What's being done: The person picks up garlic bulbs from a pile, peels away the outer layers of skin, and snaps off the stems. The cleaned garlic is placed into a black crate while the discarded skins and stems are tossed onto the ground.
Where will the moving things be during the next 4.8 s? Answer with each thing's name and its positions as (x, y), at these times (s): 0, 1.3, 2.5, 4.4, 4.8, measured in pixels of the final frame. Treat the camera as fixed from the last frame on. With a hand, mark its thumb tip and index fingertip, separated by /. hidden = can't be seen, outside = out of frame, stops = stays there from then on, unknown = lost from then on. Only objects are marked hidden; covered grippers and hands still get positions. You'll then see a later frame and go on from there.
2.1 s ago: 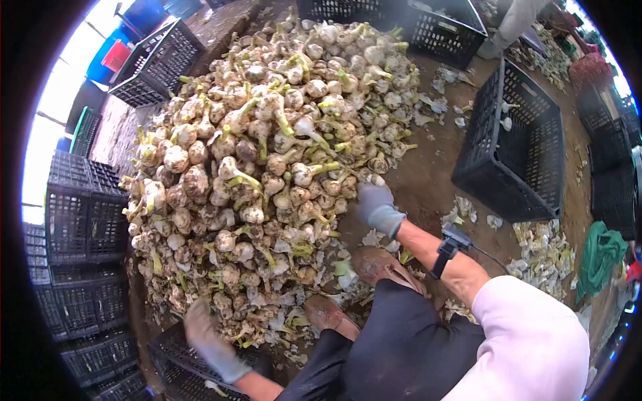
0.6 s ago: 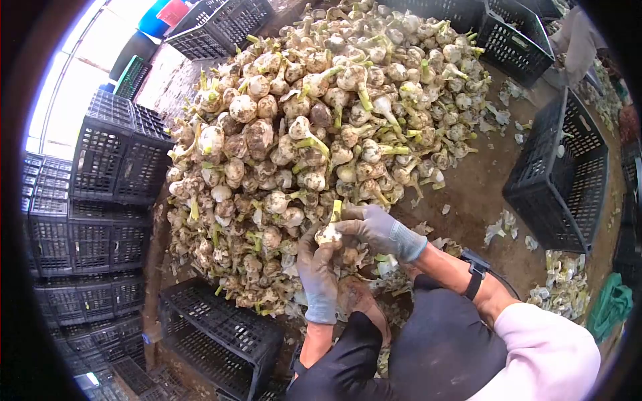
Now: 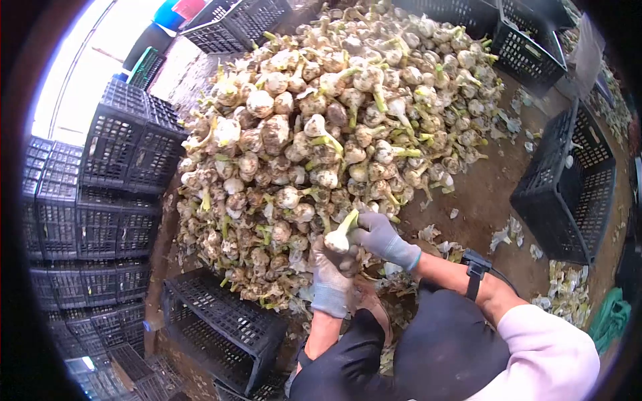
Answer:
garlic bulb with slender stem: (337, 240) (342, 231) (336, 239) (325, 248) (325, 247)
left hand: (321, 233)/(341, 237) (342, 233)/(345, 225) (326, 231)/(331, 225) (291, 234)/(313, 237) (295, 235)/(314, 237)
right hand: (351, 233)/(349, 234) (359, 232)/(357, 228) (390, 238)/(384, 201) (356, 218)/(352, 218) (341, 252)/(334, 224)

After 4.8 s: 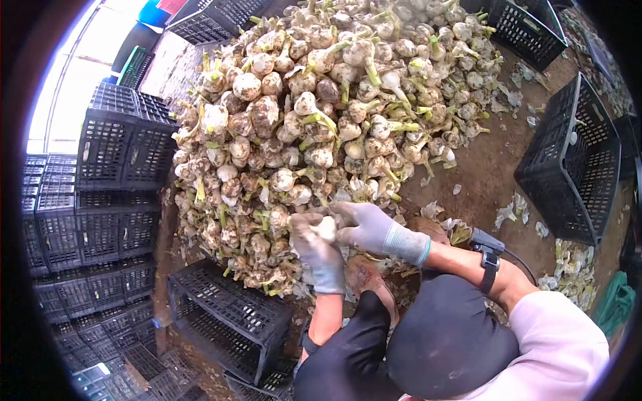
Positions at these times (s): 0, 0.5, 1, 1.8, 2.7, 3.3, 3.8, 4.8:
garlic bulb with slender stem: (325, 230) (324, 237) (328, 236) (325, 235) (590, 148) stops
garlic bulb with green stem: hidden hidden hidden hidden (433, 111) (327, 212) (319, 217) (326, 226)
left hand: (291, 219)/(311, 219) (283, 219)/(315, 230) (290, 214)/(320, 222) (332, 229)/(327, 210) (343, 215)/(362, 218) (320, 224)/(321, 208) (335, 224)/(314, 204) (300, 216)/(331, 220)
right hand: (340, 234)/(331, 205) (349, 217)/(339, 221) (348, 223)/(328, 220) (359, 245)/(333, 220) (444, 126)/(451, 110) (351, 223)/(340, 192) (337, 207)/(330, 208) (347, 221)/(340, 215)

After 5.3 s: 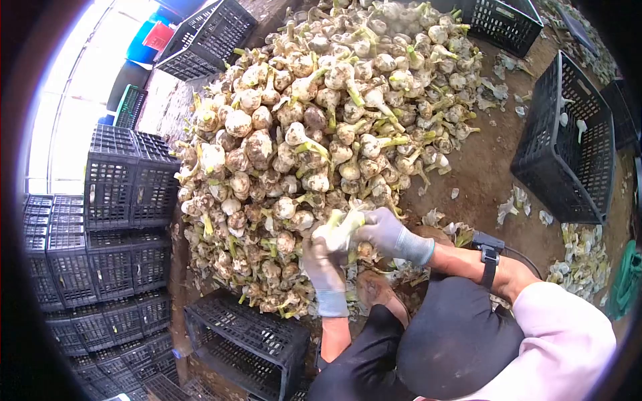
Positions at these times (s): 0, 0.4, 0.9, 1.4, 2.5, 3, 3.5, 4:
garlic bulb with green stem: (329, 236) (330, 243) (328, 257) (334, 243) (335, 241) (333, 244) (339, 242) (323, 253)
piece of garlic skin: (353, 221) (349, 232) (472, 210) (465, 198) stops
left hand: (319, 240)/(320, 229) (333, 238)/(324, 231) (303, 251)/(327, 237) (319, 235)/(322, 229) (325, 237)/(324, 229) (322, 237)/(320, 233) (335, 238)/(330, 233) (294, 253)/(311, 240)
right hand: (354, 236)/(347, 233) (353, 246)/(346, 244) (472, 218)/(467, 203) (339, 240)/(344, 247) (345, 236)/(343, 238) (351, 234)/(345, 235) (355, 239)/(344, 220) (408, 226)/(406, 217)

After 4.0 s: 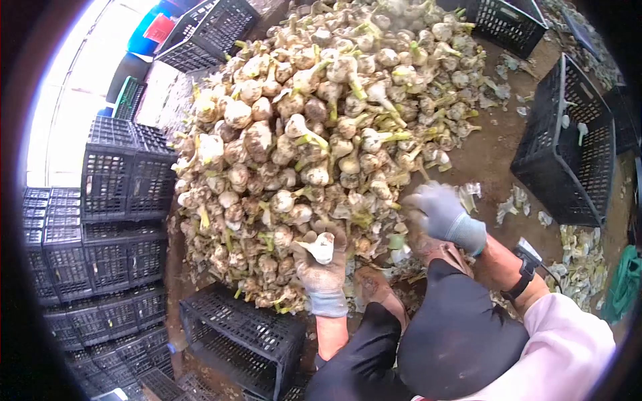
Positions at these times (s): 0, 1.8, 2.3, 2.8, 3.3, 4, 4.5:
garlic bulb with thick green stem: (370, 140) (370, 140) (363, 156) (352, 176) (322, 225) (323, 234) (325, 232)

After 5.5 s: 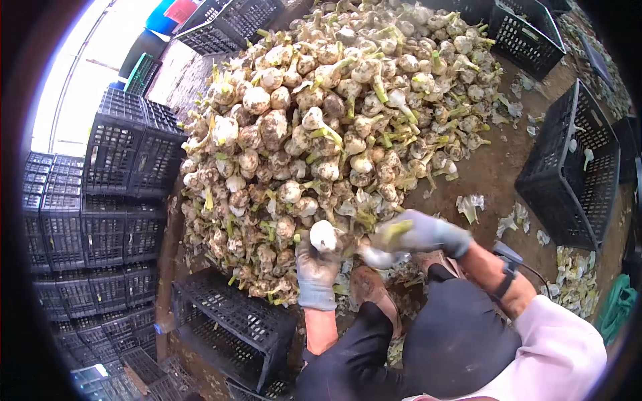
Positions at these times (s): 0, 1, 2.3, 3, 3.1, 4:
garlic bulb with thick green stem: (323, 236) (339, 236) (350, 233) (342, 236) (340, 237) (346, 243)
left hand: (299, 232)/(314, 225) (318, 228)/(329, 227) (332, 224)/(337, 223) (310, 227)/(331, 224) (307, 227)/(330, 225) (316, 226)/(334, 227)
right hand: (390, 246)/(386, 248) (396, 201)/(378, 175) (370, 218)/(366, 208) (356, 233)/(352, 232) (359, 232)/(354, 233) (369, 237)/(361, 231)

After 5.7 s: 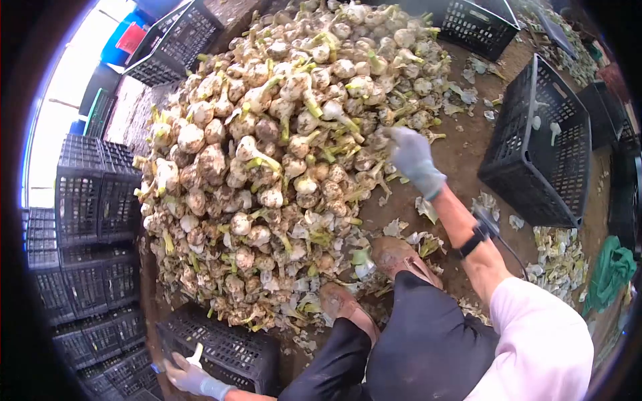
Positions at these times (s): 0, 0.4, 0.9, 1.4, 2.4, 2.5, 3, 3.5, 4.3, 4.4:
small garlic bulb with green stem: (387, 142) (290, 248) (289, 253) (276, 260) (287, 255) (288, 254) (286, 260) (283, 249) (287, 262) (285, 261)
left hand: (175, 345)/(171, 344) (299, 259)/(288, 235) (297, 259)/(282, 243) (253, 261)/(277, 259) (286, 259)/(280, 242) (287, 259)/(279, 242) (262, 257)/(286, 254) (279, 257)/(271, 243) (279, 255)/(275, 245) (271, 257)/(272, 251)
right hand: (392, 144)/(387, 135) (302, 230)/(293, 221) (300, 242)/(295, 244) (308, 247)/(298, 239) (301, 243)/(300, 249) (302, 242)/(300, 248) (306, 254)/(300, 253) (302, 241)/(301, 240) (305, 260)/(302, 257) (309, 250)/(308, 248)

